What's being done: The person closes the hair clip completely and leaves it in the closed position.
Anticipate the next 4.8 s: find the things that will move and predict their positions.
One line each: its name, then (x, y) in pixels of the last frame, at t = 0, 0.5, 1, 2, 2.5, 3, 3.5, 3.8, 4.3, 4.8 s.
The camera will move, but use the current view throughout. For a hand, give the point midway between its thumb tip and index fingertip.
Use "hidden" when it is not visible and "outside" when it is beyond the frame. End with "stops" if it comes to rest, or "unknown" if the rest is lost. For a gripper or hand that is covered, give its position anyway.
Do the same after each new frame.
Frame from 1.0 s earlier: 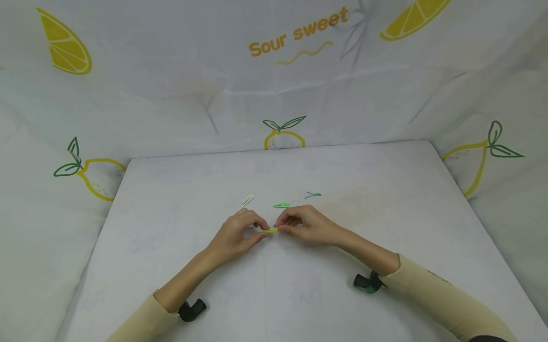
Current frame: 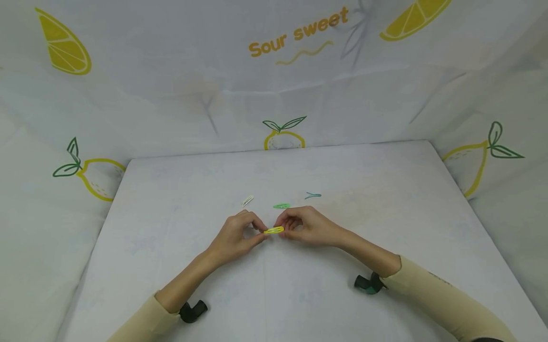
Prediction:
yellow hair clip: (274, 230) (275, 230) (278, 232) (283, 235) stops
right hand: (285, 234) (286, 234) (290, 236) (295, 240) (296, 240) (296, 240) (296, 239) (295, 239) (292, 235) (283, 231)

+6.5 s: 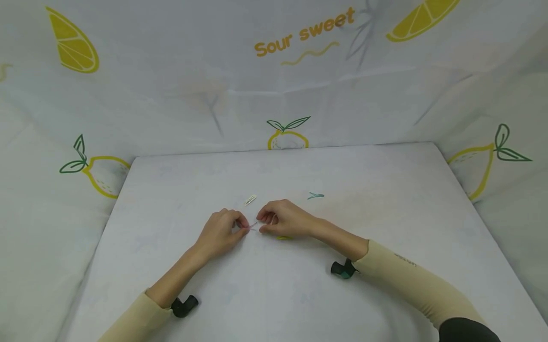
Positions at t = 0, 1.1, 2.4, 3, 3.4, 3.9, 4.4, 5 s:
pink hair clip: (253, 225) (264, 221) (267, 221) (268, 222) (268, 220) (266, 218) (266, 218) (266, 222)
left hand: (253, 230) (263, 227) stops
right hand: (265, 227) (276, 222) (278, 221) (280, 224) (280, 221) (279, 220) (280, 222) (282, 226)

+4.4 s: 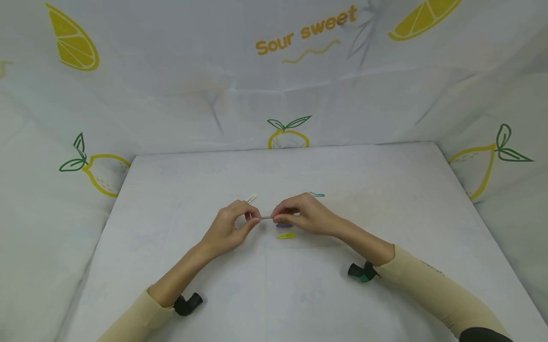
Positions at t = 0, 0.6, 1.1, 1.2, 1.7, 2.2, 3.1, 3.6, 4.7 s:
pink hair clip: (266, 218) (267, 222) (268, 221) (268, 221) (268, 219) (269, 220) (277, 217) (284, 214) (287, 213)
left hand: (266, 221) (267, 225) (269, 224) (269, 223) (270, 223) (272, 225) (278, 222) (286, 220) (295, 215)
right hand: (280, 221) (282, 226) (283, 224) (283, 224) (283, 223) (285, 224) (290, 219) (297, 216) (300, 213)

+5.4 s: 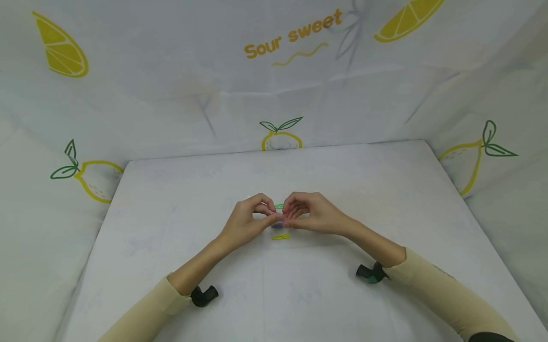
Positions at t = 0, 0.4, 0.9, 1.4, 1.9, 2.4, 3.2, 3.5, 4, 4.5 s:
pink hair clip: (283, 218) (284, 215) (284, 211) (289, 209) (296, 209) (298, 207) stops
left hand: (284, 217) (284, 215) (283, 215) (285, 215) (286, 215) (291, 213) (298, 209) stops
right hand: (291, 222) (291, 221) (294, 214) (300, 213) (309, 212) (312, 209) stops

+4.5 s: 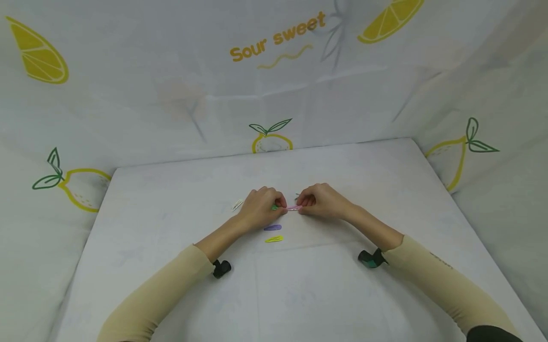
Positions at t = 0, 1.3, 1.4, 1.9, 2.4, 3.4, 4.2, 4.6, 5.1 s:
left hand: (293, 211) (304, 198) (304, 199) (304, 198) (301, 196) (297, 199) (298, 202) (297, 202) (294, 205)
right hand: (306, 210) (315, 198) (315, 197) (315, 194) (313, 194) (311, 199) (311, 198) (309, 198) (309, 204)

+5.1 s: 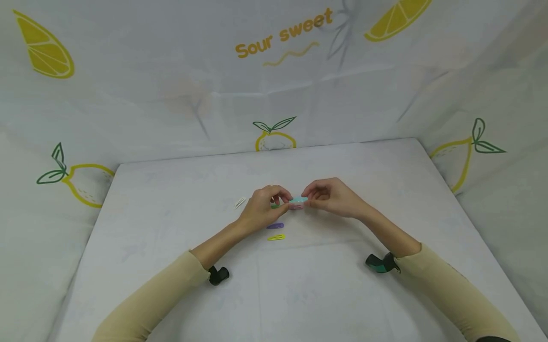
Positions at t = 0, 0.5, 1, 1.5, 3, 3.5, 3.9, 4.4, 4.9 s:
light blue hair clip: (299, 200) (298, 209) (296, 214) (297, 219) (298, 222) stops
left hand: (297, 204) (297, 214) (295, 220) (295, 223) (294, 226) (293, 226) (295, 226) (286, 217) (265, 206)
right hand: (312, 203) (312, 212) (311, 217) (311, 223) unknown

